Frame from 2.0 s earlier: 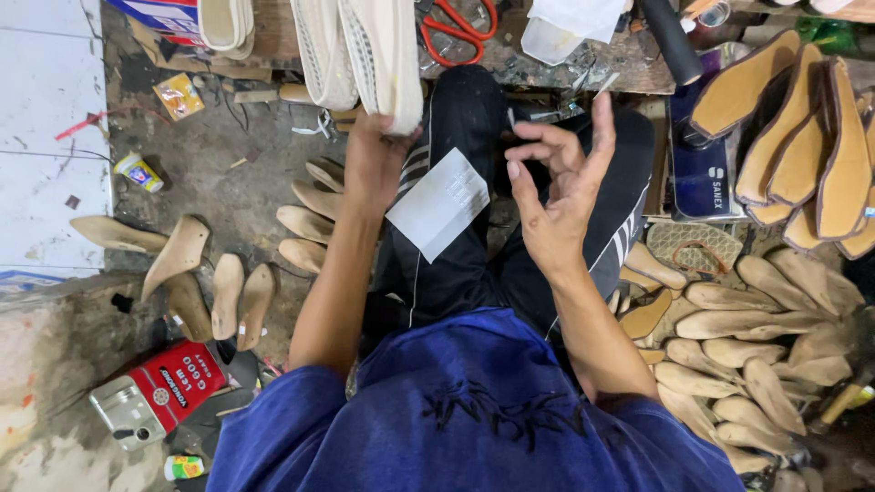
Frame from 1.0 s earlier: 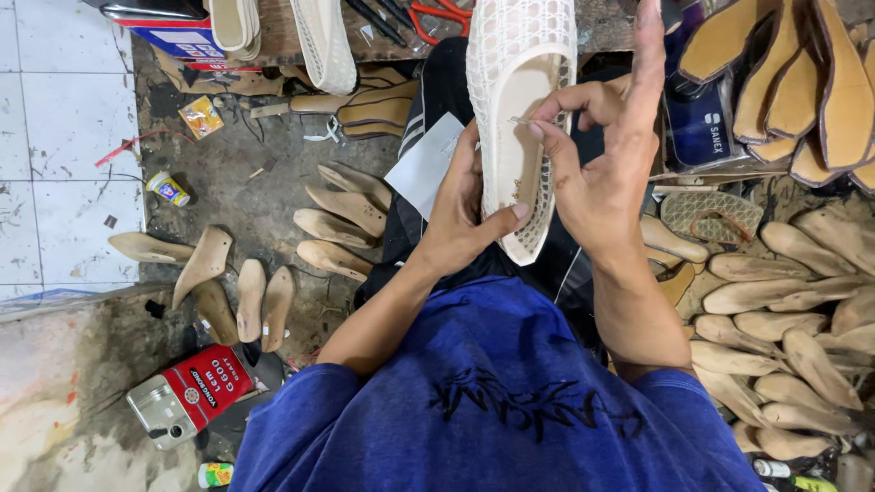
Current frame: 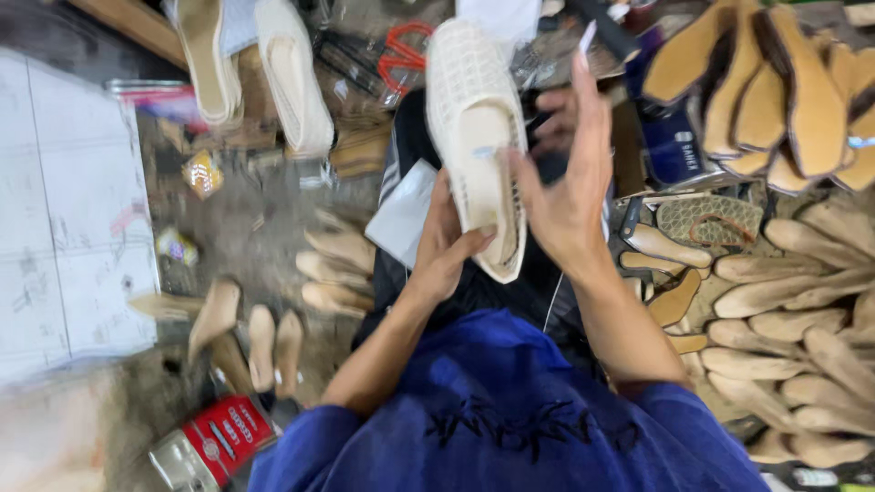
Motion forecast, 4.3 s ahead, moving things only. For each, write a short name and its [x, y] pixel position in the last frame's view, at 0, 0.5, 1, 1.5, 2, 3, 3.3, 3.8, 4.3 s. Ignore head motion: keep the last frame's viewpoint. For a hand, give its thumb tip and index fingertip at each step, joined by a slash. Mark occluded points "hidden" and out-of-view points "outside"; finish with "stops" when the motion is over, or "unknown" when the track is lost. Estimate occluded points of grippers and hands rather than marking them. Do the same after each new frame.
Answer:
white woven shoe: [476, 144] [804, 86] outside hidden hidden hidden hidden hidden hidden
white woven shoe: [294, 75] [294, 75] [294, 75] [303, 121] [486, 169] [499, 169] [505, 165] [486, 165] [481, 163]
left hand: [492, 232]/[465, 152] [321, 150]/[275, 120] [273, 140]/[291, 137] [344, 200]/[326, 154] [477, 220]/[445, 130] [496, 243]/[439, 137] [502, 238]/[450, 132] [506, 203]/[478, 137] [488, 156]/[480, 137]
right hand: [502, 161]/[583, 59] [827, 159]/outside outside [873, 9]/outside [522, 195]/[530, 189] [504, 191]/[509, 183] [512, 183]/[517, 178] [523, 183]/[551, 152] [493, 277]/[500, 234]

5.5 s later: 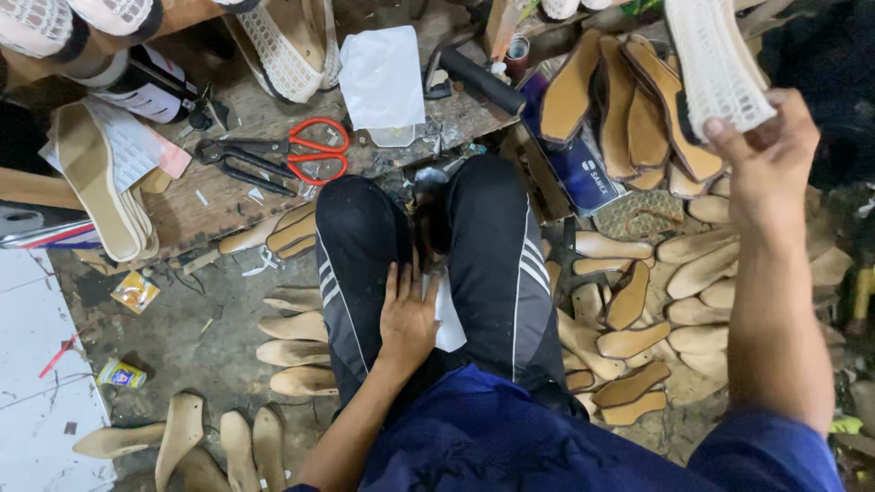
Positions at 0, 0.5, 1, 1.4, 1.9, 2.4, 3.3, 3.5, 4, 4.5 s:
white sticker sheet: [447, 314] [430, 262] [343, 272] [234, 210] [205, 184] stops
white woven shoe with black sole: [280, 55] [280, 55] [280, 55] [280, 55] [280, 55] [280, 55] [230, 53] [238, 51] [298, 164] [475, 251]
left hand: [438, 319]/[437, 271] [405, 275]/[384, 242] [329, 281]/[323, 269] [214, 218]/[184, 208] [447, 282]/[450, 274] [418, 217]/[438, 214] [306, 10]/outside outside [301, 217]/[276, 187] [413, 250]/[432, 246]

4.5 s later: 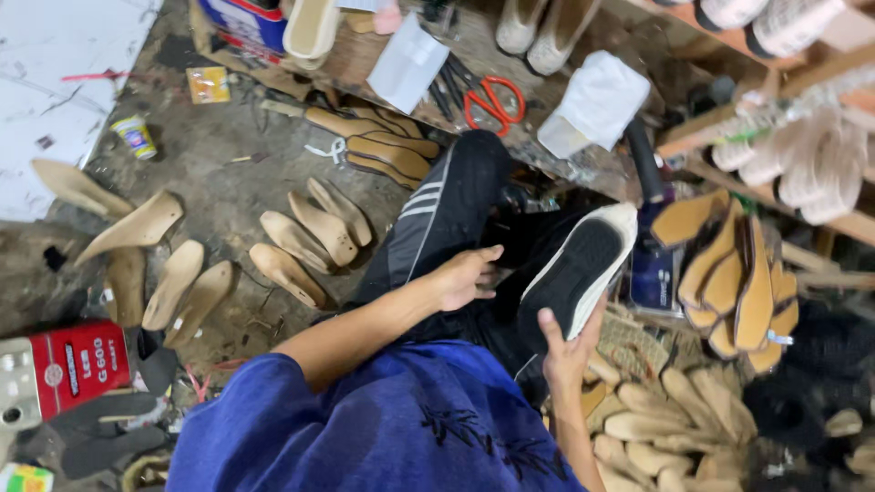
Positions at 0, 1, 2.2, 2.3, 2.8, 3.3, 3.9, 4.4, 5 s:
white woven shoe with black sole: [578, 273] [523, 288] [495, 298] [493, 298] [495, 294] [488, 294] [481, 290] [481, 290] [500, 289]
left hand: [498, 239]/[504, 249] [496, 224]/[507, 230] [500, 226]/[515, 236] [499, 220]/[502, 220] [525, 216]/[525, 219] [520, 201]/[528, 205] [504, 203]/[511, 208] [505, 212]/[510, 218] [531, 217]/[532, 227]
right hand: [544, 311]/[590, 284] [539, 301]/[498, 301] [520, 256]/[542, 240] [525, 244]/[531, 236] [531, 208]/[519, 219] [518, 208]/[511, 215] [512, 211]/[506, 216] [510, 216]/[503, 227] [546, 295]/[550, 291]

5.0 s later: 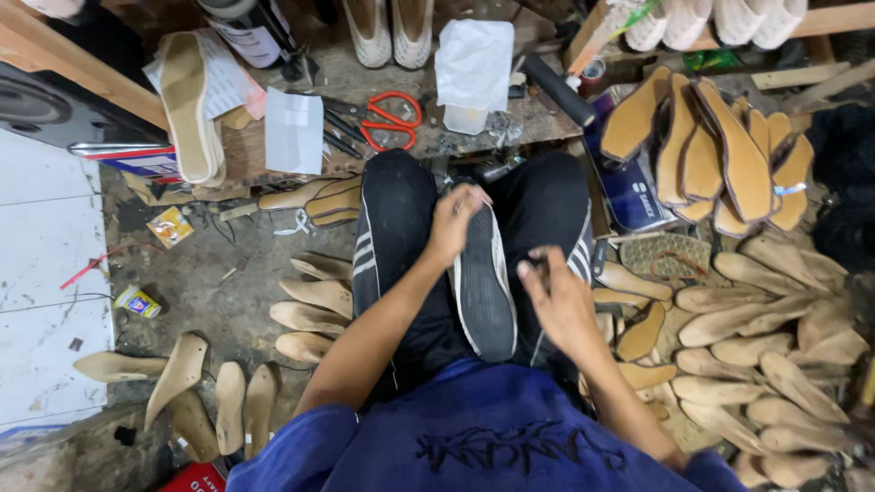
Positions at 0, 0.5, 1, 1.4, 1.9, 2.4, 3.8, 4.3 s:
white woven shoe with black sole: [483, 280] [485, 302] [399, 245] [407, 203] [418, 210] [399, 186] [300, 130] [300, 130]
wooden shoe last: hidden hidden [499, 328] [477, 358] [477, 358] [477, 358] [497, 268] [381, 306]
left hand: [478, 197]/[486, 205] [416, 242]/[460, 222] [333, 224]/[420, 203] [342, 182]/[400, 151] [358, 192]/[431, 174] [403, 214]/[367, 177] [451, 262]/[478, 260] [352, 325]/[393, 302]
right hand: [525, 266]/[529, 258] [562, 362]/[554, 301] [465, 329]/[462, 329] [473, 308]/[485, 261] [453, 313]/[457, 248] [441, 309]/[451, 241] [498, 307]/[518, 231] [453, 314]/[452, 262]

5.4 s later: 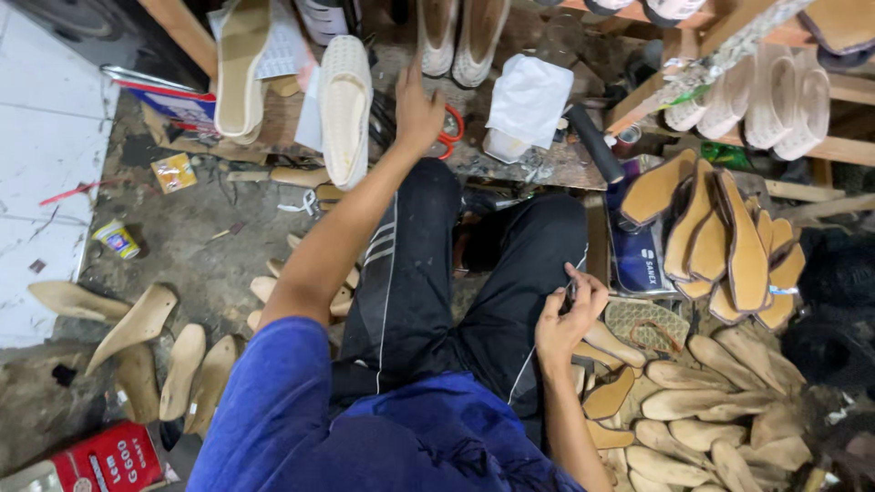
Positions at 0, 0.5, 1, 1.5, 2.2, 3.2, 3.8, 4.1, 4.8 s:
white woven shoe with black sole: [436, 36] [430, 46] [450, 314] [508, 310] [496, 309] [478, 317] [474, 312] [472, 309] [473, 319]
wooden shoe last: [436, 23] [414, 33] [473, 290] [486, 285] [471, 293] hidden hidden hidden hidden
left hand: [441, 80]/[418, 34] [412, 69]/[407, 60] [394, 254]/[415, 255] [446, 235]/[471, 233] [460, 239]/[483, 251] [471, 235]/[468, 219] [482, 212]/[483, 218] [476, 217]/[485, 210] [484, 215]/[491, 218]
right hand: [561, 292]/[569, 266] [565, 293]/[572, 269] [472, 363]/[485, 306] [539, 331]/[494, 310] [521, 325]/[481, 313] [518, 249]/[504, 249] [476, 224]/[472, 234] [481, 217]/[473, 225] [487, 225]/[480, 236]

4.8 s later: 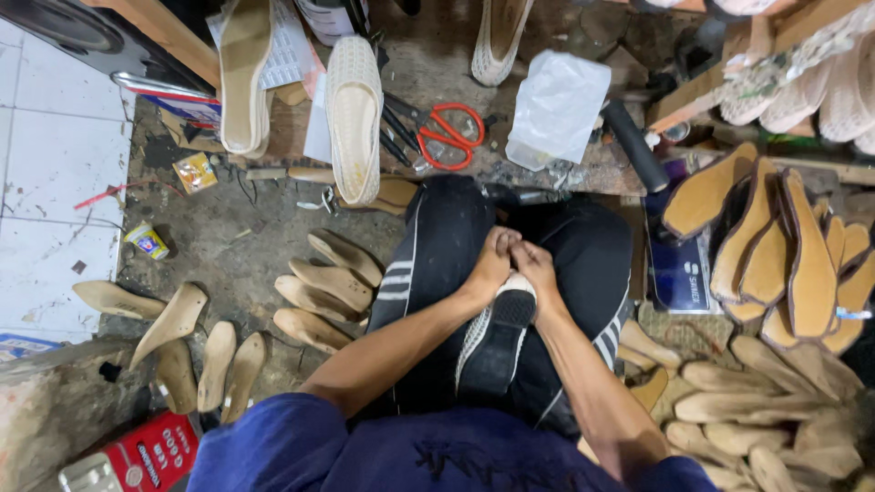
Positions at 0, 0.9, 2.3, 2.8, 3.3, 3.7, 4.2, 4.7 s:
white woven shoe with black sole: [495, 339] [524, 402] [467, 272] [405, 168] stops
wooden shoe last: hidden hidden hidden hidden [486, 311] [507, 294] [535, 269] [535, 339]
left hand: [508, 223]/[516, 225] [496, 237]/[527, 249] [456, 309]/[439, 245] [407, 185]/[410, 167] [424, 251]/[405, 224] [512, 298]/[499, 261] [497, 280]/[485, 264] [515, 275]/[528, 276]
right hand: [511, 234]/[504, 246] [535, 458]/[521, 419] [470, 355]/[480, 295] [504, 319]/[521, 279] [502, 288]/[512, 254] [473, 282]/[481, 242] [502, 277]/[552, 250] [505, 346]/[550, 362]

